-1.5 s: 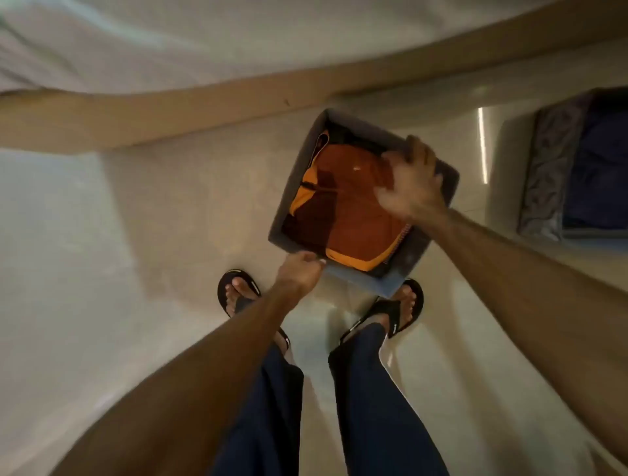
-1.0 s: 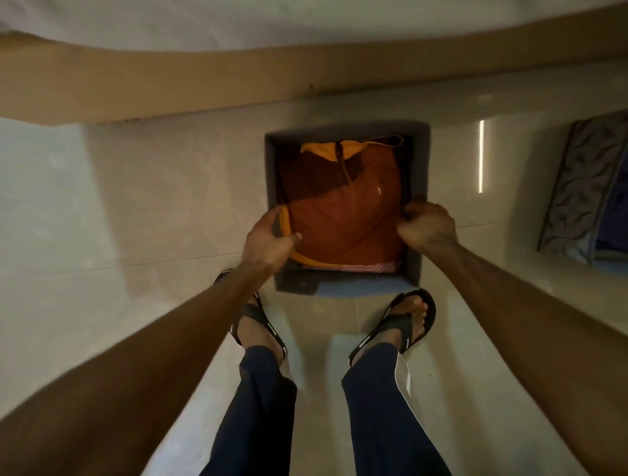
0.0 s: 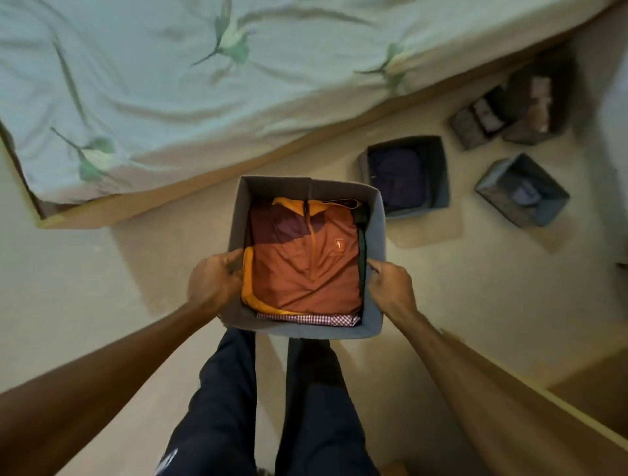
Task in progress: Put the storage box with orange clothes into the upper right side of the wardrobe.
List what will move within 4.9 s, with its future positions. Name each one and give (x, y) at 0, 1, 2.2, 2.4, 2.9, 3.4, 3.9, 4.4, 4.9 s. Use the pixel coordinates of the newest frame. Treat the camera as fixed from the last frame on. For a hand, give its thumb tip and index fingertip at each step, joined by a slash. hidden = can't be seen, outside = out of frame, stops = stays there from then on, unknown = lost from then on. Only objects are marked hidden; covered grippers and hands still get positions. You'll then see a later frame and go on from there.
storage box with orange clothes: (304, 257) outside outside outside outside outside outside outside outside
left hand: (242, 269)/(245, 247) outside outside outside outside outside outside outside outside
right hand: (378, 273)/(368, 261) outside outside outside outside outside outside outside outside

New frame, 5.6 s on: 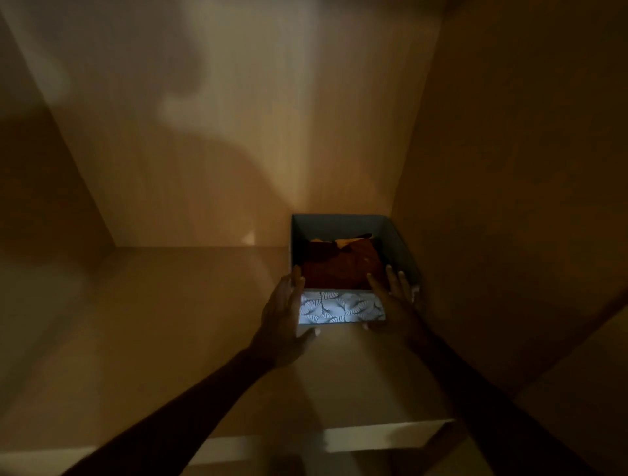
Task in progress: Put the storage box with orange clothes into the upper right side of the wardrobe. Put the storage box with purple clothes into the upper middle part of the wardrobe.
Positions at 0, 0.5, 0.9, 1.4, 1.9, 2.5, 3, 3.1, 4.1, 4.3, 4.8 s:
left hand: (324, 327)/(302, 277) (233, 435)/(219, 409) outside unknown
right hand: (357, 321)/(376, 272) (279, 424)/(279, 373) outside unknown

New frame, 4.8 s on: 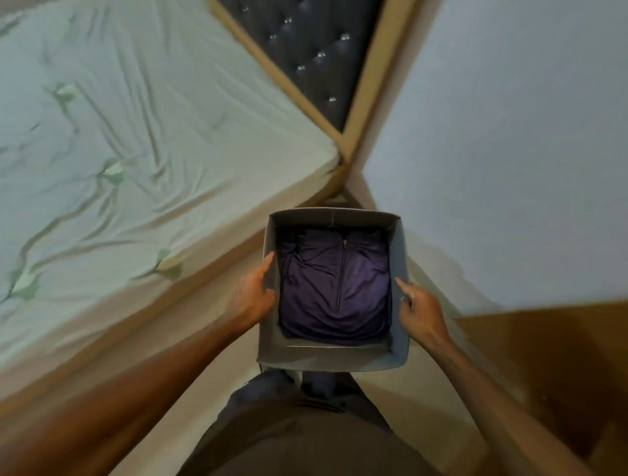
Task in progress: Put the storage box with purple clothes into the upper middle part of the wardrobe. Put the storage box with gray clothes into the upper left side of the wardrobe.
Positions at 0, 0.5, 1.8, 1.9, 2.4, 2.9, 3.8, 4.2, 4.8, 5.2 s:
storage box with purple clothes: (335, 288) (508, 348) outside outside outside outside outside outside outside outside
left hand: (270, 290)/(270, 250) (478, 306)/(507, 277) outside outside outside outside outside outside outside outside
right hand: (406, 297)/(399, 276) (618, 441)/(621, 413) outside outside outside outside outside outside outside outside

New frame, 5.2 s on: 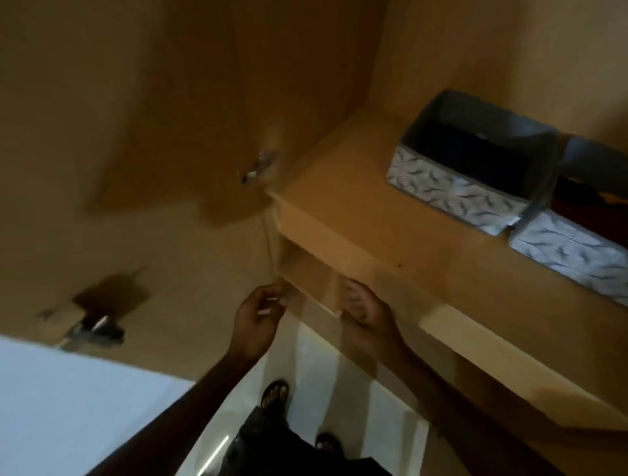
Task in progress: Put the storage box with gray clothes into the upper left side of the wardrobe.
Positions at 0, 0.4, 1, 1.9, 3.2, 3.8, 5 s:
storage box with gray clothes: hidden outside outside outside outside (207, 467) (322, 188)
left hand: (282, 303)/(282, 292) outside/(192, 469) outside outside outside outside (320, 204)/(311, 210)
right hand: (339, 310)/(344, 280) (273, 423)/(261, 385) outside outside outside (295, 436)/(266, 404) (354, 143)/(344, 132)

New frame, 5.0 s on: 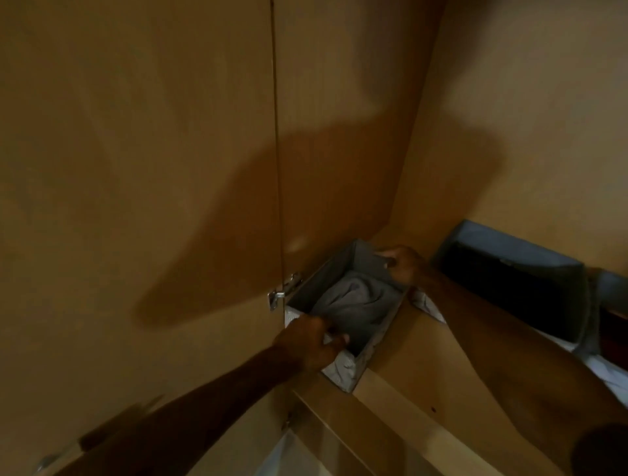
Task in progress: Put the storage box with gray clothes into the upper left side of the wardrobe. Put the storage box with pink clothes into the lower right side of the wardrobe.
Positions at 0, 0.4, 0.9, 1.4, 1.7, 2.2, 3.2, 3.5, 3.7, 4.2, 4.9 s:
storage box with gray clothes: (349, 309) (367, 290) (369, 276) (384, 258) (392, 252) (400, 248) (399, 247) (391, 241) stops
left hand: (348, 335)/(338, 339) (334, 321)/(336, 287) (347, 324)/(345, 272) (354, 291)/(356, 244) (363, 279)/(365, 237) (368, 274)/(374, 233) (361, 268)/(362, 246) (353, 288)/(352, 272) (334, 347)/(333, 331) outside unknown
right hand: (381, 269)/(371, 257) (375, 321)/(373, 293) (379, 309)/(381, 290) (383, 276)/(389, 266) (392, 267)/(398, 254) (403, 259)/(403, 248) (406, 259)/(407, 245) (395, 289)/(395, 272) (383, 341)/(381, 321) outside unknown

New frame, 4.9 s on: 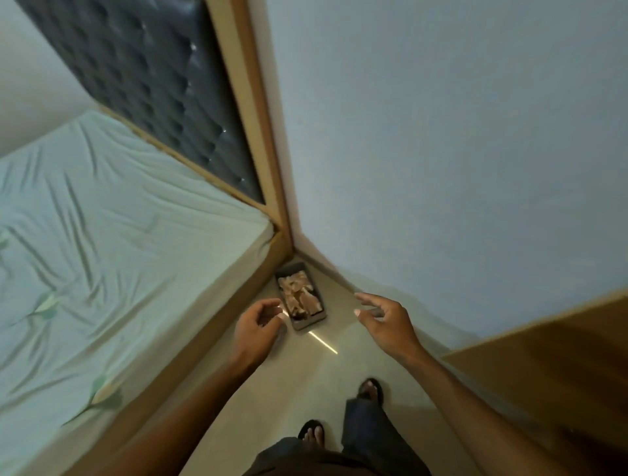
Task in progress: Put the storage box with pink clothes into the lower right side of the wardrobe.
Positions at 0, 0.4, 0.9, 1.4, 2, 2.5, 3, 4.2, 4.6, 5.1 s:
storage box with pink patterned clothes: (300, 295) (300, 295) (300, 295) (299, 294) (305, 296) (333, 312) (477, 428) hidden hidden hidden
left hand: (282, 316)/(282, 303) (256, 301)/(253, 296) (273, 316)/(270, 313) (293, 305)/(291, 305) (288, 310)/(291, 305) (294, 316)/(305, 306) (439, 385)/(470, 388) outside unknown
right hand: (357, 311)/(355, 294) (296, 280)/(291, 274) (290, 307)/(289, 303) (310, 299)/(311, 299) (331, 299)/(327, 297) (358, 344)/(359, 332) outside unknown

